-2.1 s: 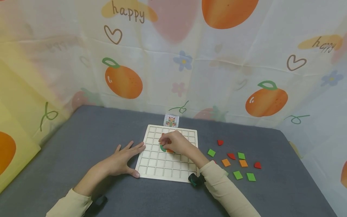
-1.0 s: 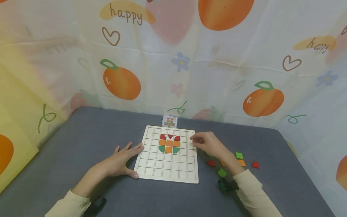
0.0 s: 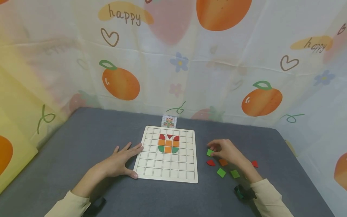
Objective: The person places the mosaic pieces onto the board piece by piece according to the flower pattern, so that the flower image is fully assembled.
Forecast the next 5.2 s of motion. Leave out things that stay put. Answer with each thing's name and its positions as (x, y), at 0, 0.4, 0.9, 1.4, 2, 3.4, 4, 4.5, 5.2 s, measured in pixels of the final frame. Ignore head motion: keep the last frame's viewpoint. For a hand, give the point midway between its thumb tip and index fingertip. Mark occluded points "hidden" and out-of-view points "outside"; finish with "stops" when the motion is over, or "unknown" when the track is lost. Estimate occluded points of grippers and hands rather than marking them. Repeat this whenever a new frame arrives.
light green square tile: (210, 153) (207, 151) (197, 149) (186, 151) (176, 152) (167, 156) stops
right hand: (206, 151) (203, 148) (193, 147) (182, 147) (172, 150) (163, 154) (172, 150) (194, 152) (203, 160)

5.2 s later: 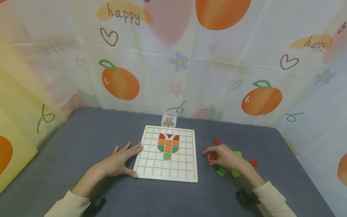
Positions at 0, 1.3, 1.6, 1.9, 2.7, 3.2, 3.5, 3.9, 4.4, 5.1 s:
red quarter-circle tile: (210, 162) (195, 154) (187, 154) (180, 155) (175, 157) stops
right hand: (203, 159) (189, 151) (182, 150) (176, 152) (170, 154) (171, 153) (173, 151) (194, 142) (213, 138) (209, 138)

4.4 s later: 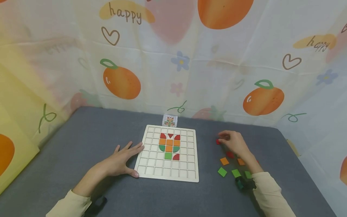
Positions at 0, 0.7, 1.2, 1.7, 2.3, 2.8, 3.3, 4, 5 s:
red quarter-circle tile: (219, 142) (215, 141) (207, 142) (195, 145) (184, 147) (177, 151) (165, 152) (159, 155) (160, 156)
right hand: (215, 138) (211, 137) (201, 137) (190, 140) (179, 144) (171, 146) (159, 148) (153, 151) (153, 152)

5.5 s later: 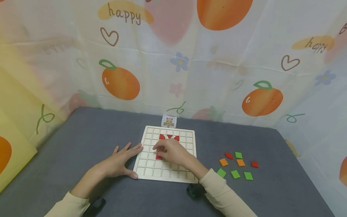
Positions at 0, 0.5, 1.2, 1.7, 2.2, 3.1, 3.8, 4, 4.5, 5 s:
light green square tile: (239, 155) (239, 155) hidden hidden (239, 154) (231, 151) (216, 151) (211, 151) (198, 151) (190, 153)
right hand: (153, 151) (168, 149) (204, 147) (227, 150) (234, 152) (226, 147) (212, 146) (207, 147) (193, 147) (185, 149)

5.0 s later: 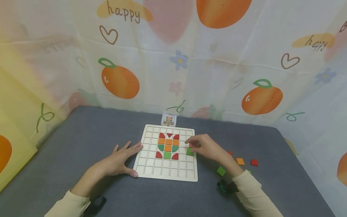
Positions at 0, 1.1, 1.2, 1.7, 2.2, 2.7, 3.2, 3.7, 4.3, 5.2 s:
light green square tile: (190, 151) (183, 156) stops
light green square tile: (221, 171) (221, 171) (221, 171) (221, 171) (221, 171) (221, 171) (221, 171) (221, 172) (213, 165) (186, 158)
right hand: (184, 147) (176, 152) (176, 152) (176, 152) (190, 150) (208, 159) (214, 169) (214, 167) (207, 161) (183, 154)

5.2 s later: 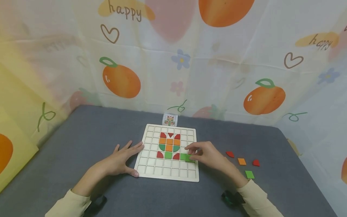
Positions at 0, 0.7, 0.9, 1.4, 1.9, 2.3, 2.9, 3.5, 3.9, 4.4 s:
light green square tile: (188, 158) (172, 156) (168, 155) (159, 154) (153, 154) stops
right hand: (184, 154) (168, 152) (165, 152) (155, 151) (149, 150) stops

